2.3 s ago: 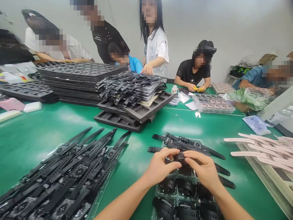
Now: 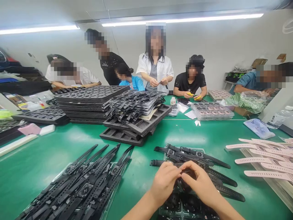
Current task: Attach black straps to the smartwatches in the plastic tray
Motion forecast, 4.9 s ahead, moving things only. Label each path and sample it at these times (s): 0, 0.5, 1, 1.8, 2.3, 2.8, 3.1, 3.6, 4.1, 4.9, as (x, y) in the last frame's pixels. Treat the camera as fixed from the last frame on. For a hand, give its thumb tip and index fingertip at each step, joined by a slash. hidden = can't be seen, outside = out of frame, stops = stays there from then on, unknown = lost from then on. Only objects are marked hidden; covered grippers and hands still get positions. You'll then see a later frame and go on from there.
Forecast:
black smartwatch with strap: (181, 177) (182, 178) (183, 171) (184, 168) (185, 169) (190, 180) (190, 187) stops
left hand: (178, 173)/(184, 171) (183, 180)/(185, 178) (178, 175)/(182, 174) (178, 166)/(177, 164) (175, 166)/(175, 161) (173, 166)/(174, 162) (172, 168)/(175, 165) (168, 160)/(172, 160) (167, 162)/(170, 163) (169, 169)/(172, 170)
right hand: (182, 173)/(181, 171) (182, 175)/(182, 174) (187, 171)/(187, 167) (189, 165)/(184, 158) (192, 168)/(186, 158) (196, 184)/(190, 176) (201, 186)/(195, 177) (216, 187)/(212, 178) (217, 191)/(214, 183) (209, 186)/(215, 189)

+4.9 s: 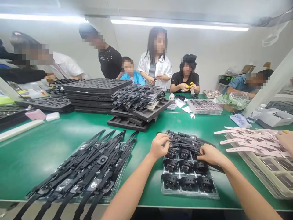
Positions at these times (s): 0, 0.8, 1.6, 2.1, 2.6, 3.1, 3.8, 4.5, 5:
black smartwatch with strap: (198, 149) (177, 140) (184, 145) (187, 144) (183, 138) (184, 143) (184, 145) (186, 146) (189, 150)
left hand: (169, 143)/(171, 144) (175, 129)/(174, 129) (181, 152)/(185, 144) (184, 149)/(185, 144) (179, 135)/(179, 135) (185, 143)/(185, 141) (188, 146)/(186, 144) (189, 154)/(186, 153) (192, 163)/(189, 160)
right hand: (197, 157)/(202, 158) (186, 143)/(181, 137) (184, 142)/(182, 144) (188, 139)/(187, 140) (194, 136)/(184, 136) (186, 141)/(185, 145) (184, 142)/(185, 146) (185, 143)/(186, 147) (192, 138)/(191, 141)

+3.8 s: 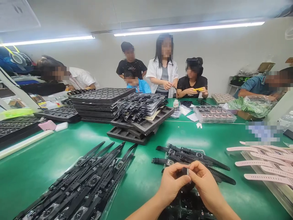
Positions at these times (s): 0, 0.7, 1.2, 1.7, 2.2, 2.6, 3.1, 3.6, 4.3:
black smartwatch with strap: (187, 174) (188, 177) (193, 183) (190, 170) (187, 179) (190, 178) (191, 177) (189, 172) (183, 170)
left hand: (192, 177)/(190, 170) (193, 188)/(190, 185) (197, 202)/(194, 196) (187, 175)/(190, 165) (188, 181)/(192, 184) (191, 179)/(192, 184) (196, 185)/(194, 183) (185, 175)/(190, 168) (185, 171)/(186, 167)
right hand: (187, 170)/(189, 173) (188, 172)/(190, 176) (197, 165)/(196, 167) (191, 166)/(188, 171) (188, 169)/(187, 169) (191, 167)/(191, 171) (192, 168)/(190, 170) (192, 164)/(189, 163) (185, 175)/(181, 165)

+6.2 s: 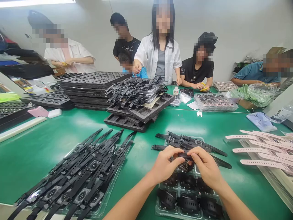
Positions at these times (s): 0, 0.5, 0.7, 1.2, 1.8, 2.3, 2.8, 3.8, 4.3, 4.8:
black smartwatch with strap: (186, 158) (186, 157) (186, 158) (187, 161) (177, 158) (183, 161) (182, 174) (201, 167) (198, 169) (198, 169)
left hand: (183, 158)/(185, 153) (183, 159)/(184, 154) (183, 162)/(185, 155) (183, 160)/(184, 153) (184, 161)/(185, 155) (183, 161)/(186, 154) (183, 164)/(183, 164) (175, 151)/(179, 147) (166, 144)/(171, 143) (162, 142)/(166, 141)
right hand: (191, 154)/(186, 156) (188, 157)/(184, 157) (188, 157)/(183, 157) (187, 157)/(185, 154) (187, 159)/(184, 158) (190, 154)/(187, 154) (184, 164)/(186, 162) (202, 164)/(199, 162) (186, 153)/(184, 154) unknown

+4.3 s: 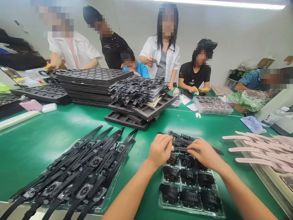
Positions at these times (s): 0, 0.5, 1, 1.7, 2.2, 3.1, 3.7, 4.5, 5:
black smartwatch with strap: (171, 148) (167, 141) (180, 131) (165, 144) (181, 152) (185, 154) (185, 151) (188, 155) (190, 160)
left hand: (171, 141)/(175, 140) (167, 139)/(171, 138) (164, 137)/(159, 126) (162, 134)/(166, 133) (174, 149)/(176, 139) (187, 158)/(187, 150) (186, 154)/(185, 146) (194, 158)/(191, 152) (196, 163)/(194, 167)

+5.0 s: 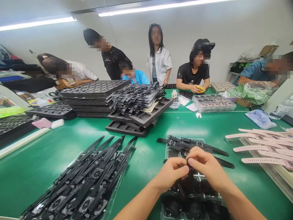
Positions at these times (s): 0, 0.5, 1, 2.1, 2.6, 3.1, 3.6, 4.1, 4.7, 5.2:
black smartwatch with strap: (188, 166) (194, 169) (187, 161) (182, 157) (182, 158) (184, 154) (186, 156) (186, 158) (184, 158) (181, 162)
left hand: (192, 170)/(192, 174) (193, 175)/(197, 180) (191, 167)/(192, 168) (180, 158)/(184, 157) (182, 159)/(183, 154) (181, 160)/(183, 149) (182, 160)/(184, 155) (183, 160)/(185, 155) (183, 163)/(182, 152) (185, 164)/(184, 155)
right hand: (188, 156)/(188, 161) (198, 144)/(196, 146) (193, 148)/(192, 143) (183, 160)/(181, 154) (182, 162)/(181, 157) (185, 156)/(184, 154) (189, 155)/(188, 142) (191, 155)/(184, 156) (188, 158)/(186, 157) (185, 162)/(184, 160)

